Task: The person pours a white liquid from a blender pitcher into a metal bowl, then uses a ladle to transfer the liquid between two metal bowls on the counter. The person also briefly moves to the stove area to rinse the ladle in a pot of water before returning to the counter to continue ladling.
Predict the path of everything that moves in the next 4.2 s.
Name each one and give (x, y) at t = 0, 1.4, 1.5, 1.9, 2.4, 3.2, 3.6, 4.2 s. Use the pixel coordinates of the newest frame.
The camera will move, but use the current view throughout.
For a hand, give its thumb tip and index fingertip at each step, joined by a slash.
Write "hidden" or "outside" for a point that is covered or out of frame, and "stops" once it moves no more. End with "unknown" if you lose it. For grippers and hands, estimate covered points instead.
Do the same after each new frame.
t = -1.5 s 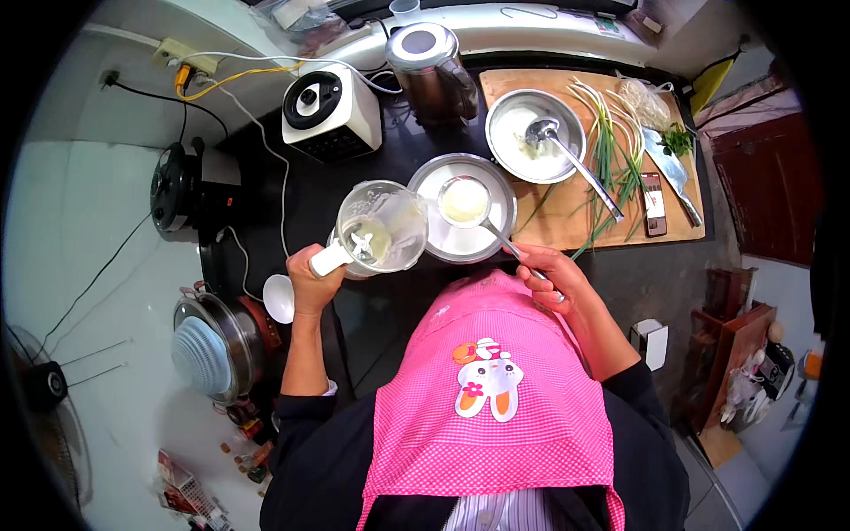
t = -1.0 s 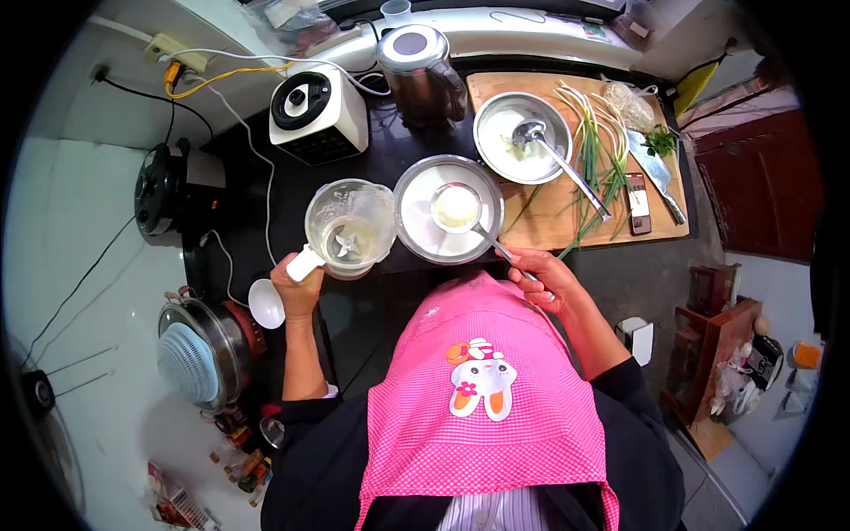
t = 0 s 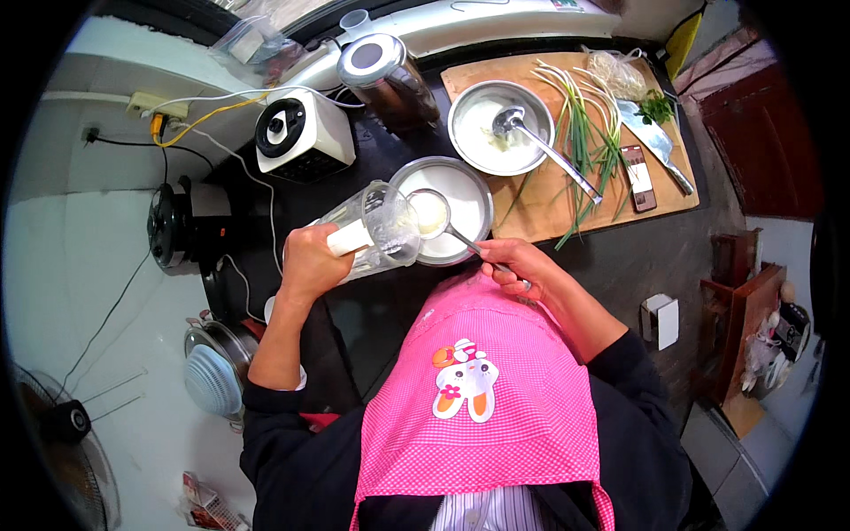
clear blender pitcher with white handle: (365, 235) (380, 222) (381, 223) (385, 222) (389, 226) (372, 236) (331, 258) (316, 249)
small metal mesh strainer ladle: (428, 214) (430, 215) (430, 216) (432, 216) (433, 217) (437, 214) (438, 212) (459, 213)
left hand: (358, 244)/(343, 241) (384, 226)/(362, 214) (387, 226)/(362, 215) (385, 225)/(362, 213) (386, 224)/(367, 210) (348, 249)/(332, 242) (302, 285)/(299, 273) (309, 283)/(306, 277)
right hand: (487, 254)/(477, 254) (484, 259)/(468, 252) (484, 259)/(467, 253) (484, 261)/(467, 254) (484, 262)/(467, 258) (494, 260)/(481, 257) (502, 259)/(488, 255) (526, 252)/(515, 251)

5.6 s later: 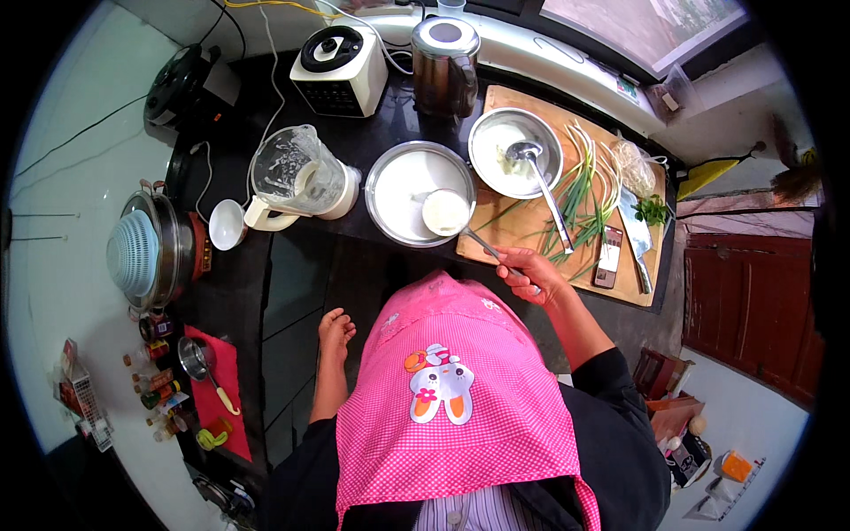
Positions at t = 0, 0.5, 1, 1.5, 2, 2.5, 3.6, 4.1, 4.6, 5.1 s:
small metal mesh strainer ladle: (446, 212) (448, 211) (450, 212) (445, 208) (449, 210) (450, 209) (507, 152) (506, 167) stops
left hand: (346, 316)/(341, 308) (355, 320)/(352, 312) (355, 327)/(353, 320) (357, 331)/(355, 323) (359, 332)/(356, 323) (359, 330)/(356, 322) (301, 278)/(296, 270) (275, 234)/(261, 211) (278, 224)/(276, 203) (278, 222)/(278, 203)
right hand: (505, 258)/(497, 256) (506, 257)/(496, 254) (505, 255)/(494, 251) (505, 254)/(499, 251) (507, 252)/(501, 249) (511, 252)/(500, 248) (519, 245)/(526, 214) (513, 254)/(520, 226) (511, 256)/(520, 227) (515, 253)/(526, 235)

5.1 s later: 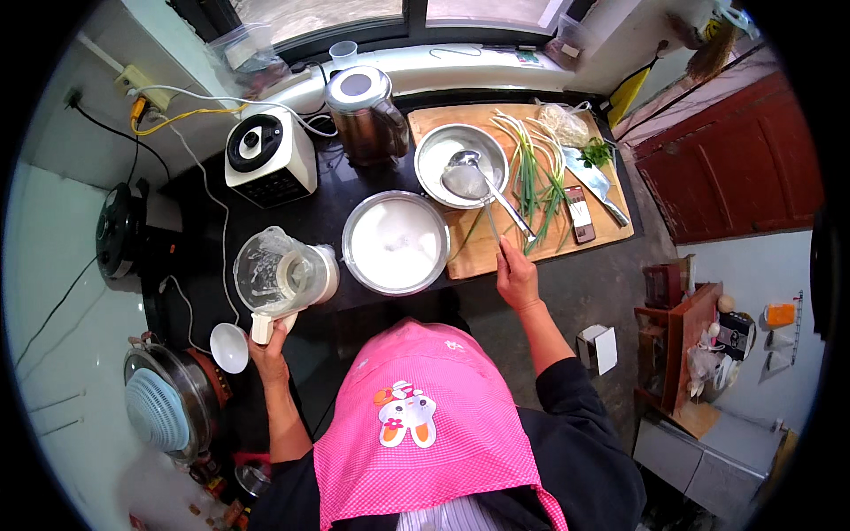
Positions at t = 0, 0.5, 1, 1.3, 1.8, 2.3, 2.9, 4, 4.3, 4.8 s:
clear blender pitcher with white handle: (283, 275) (287, 273) (298, 324) (362, 389) (449, 482) outside outside outside stops
small metal mesh strainer ladle: (466, 183) (512, 147) (487, 169) (485, 164) (509, 254) hidden hidden hidden hidden hidden
steel water dipper with cream handle: (254, 478) (254, 478) (254, 478) (254, 478) (254, 478) (254, 478) (263, 502) outside outside outside
left hand: (281, 326)/(272, 309) (282, 322)/(269, 301) (319, 378)/(296, 361) (389, 418)/(372, 408) (477, 479)/(469, 477) (506, 522)/(499, 523) outside outside outside outside
right hand: (502, 254)/(504, 234) (543, 220)/(538, 208) (536, 207)/(533, 196) (537, 202)/(533, 187) (449, 329)/(433, 320) (291, 469)/(294, 460) (301, 495)/(305, 496) outside outside outside

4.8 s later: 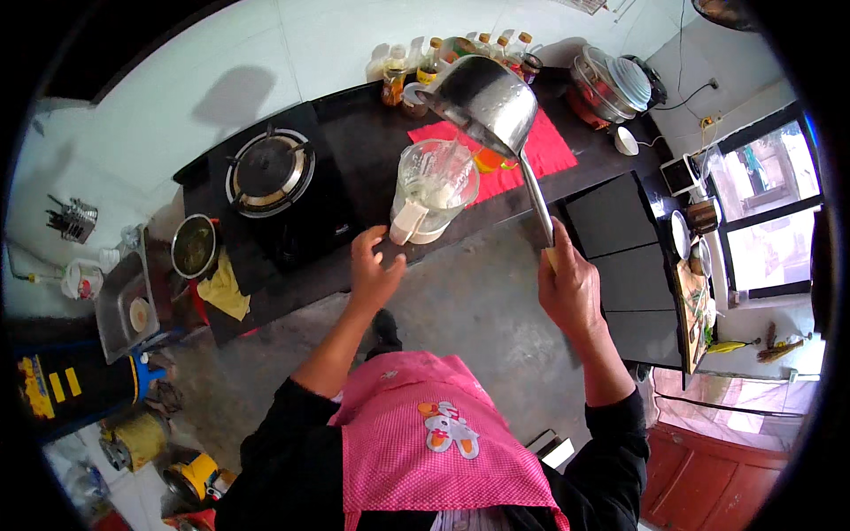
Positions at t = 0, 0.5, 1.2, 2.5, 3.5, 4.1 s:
steel water dipper with cream handle: (483, 105) (556, 178) (286, 363) (236, 303) (294, 349) (440, 290)
red plastic bucket lid: (238, 314) (238, 314) (232, 284) (192, 273) (203, 294) (211, 301)
left hand: (399, 257)/(383, 234) (267, 385)/(269, 384) (243, 329)/(247, 329) (196, 304)/(200, 307) (243, 326)/(245, 327) (248, 353)/(250, 355)
right hand: (548, 259)/(555, 219) (523, 313)/(534, 289) (316, 412)/(319, 409) (251, 332)/(253, 329) (318, 423)/(321, 414) (463, 424)/(468, 398)

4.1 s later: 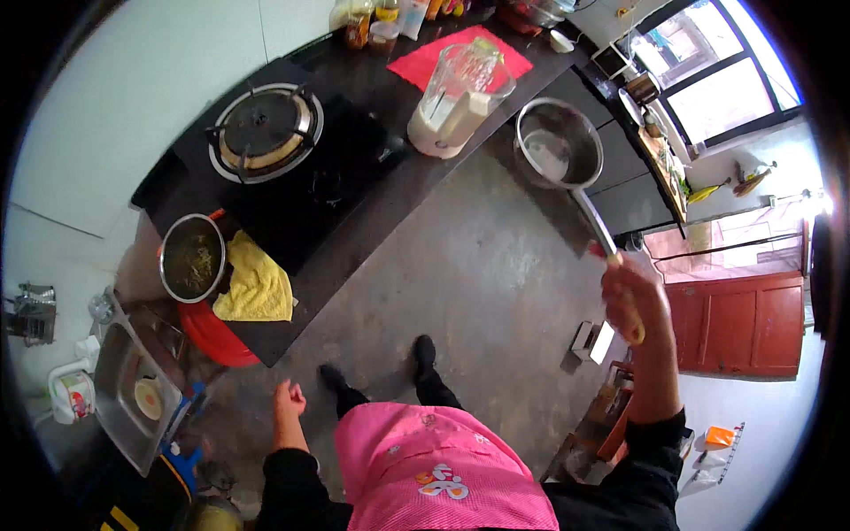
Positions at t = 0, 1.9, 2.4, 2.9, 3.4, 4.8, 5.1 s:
clear blender pitcher with white handle: (457, 101) (457, 101) (457, 101) (448, 97) (453, 95) (627, 110) (647, 105)
steel water dipper with cream handle: (558, 145) (407, 141) (594, 166) (532, 54) (499, 35) (492, 42) (492, 42)
left hand: (285, 378)/(287, 380) (285, 414)/(283, 405) (425, 200)/(398, 183) (445, 139)/(438, 141) (438, 140)/(437, 140) (617, 109)/(616, 110) (638, 101)/(638, 103)
right hand: (617, 266)/(597, 251) (499, 330)/(479, 303) (579, 228)/(575, 238) (527, 92)/(526, 104) (507, 63)/(495, 73) (624, 169)/(617, 172) (656, 168)/(650, 167)

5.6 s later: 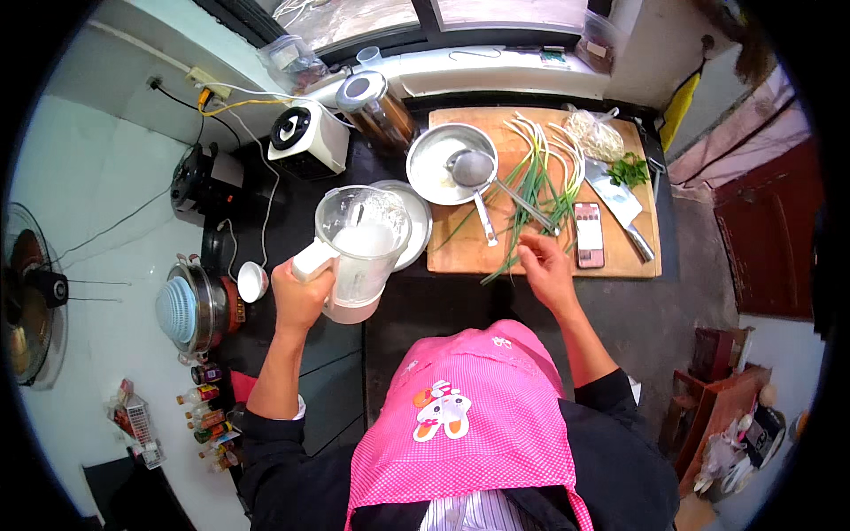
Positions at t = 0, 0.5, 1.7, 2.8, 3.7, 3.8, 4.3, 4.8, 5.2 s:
clear blender pitcher with white handle: (359, 250) (391, 182) (399, 160) (396, 168) (298, 500) (288, 510) (279, 503) (264, 496) (265, 491)
left hand: (328, 269)/(330, 261) (367, 200)/(358, 193) (378, 169)/(365, 167) (379, 166)/(371, 164) (329, 499)/(324, 497) (315, 509)/(311, 510) (290, 511)/(295, 510) (286, 505)/(290, 503) (312, 452)/(314, 450)
right hand: (522, 249)/(523, 238) (518, 221)/(518, 212) (529, 223)/(527, 216) (531, 238)/(529, 232) (438, 338)/(441, 336) (427, 333)/(431, 331) (384, 335)/(390, 332) (429, 328)/(432, 324) (535, 209)/(541, 198)

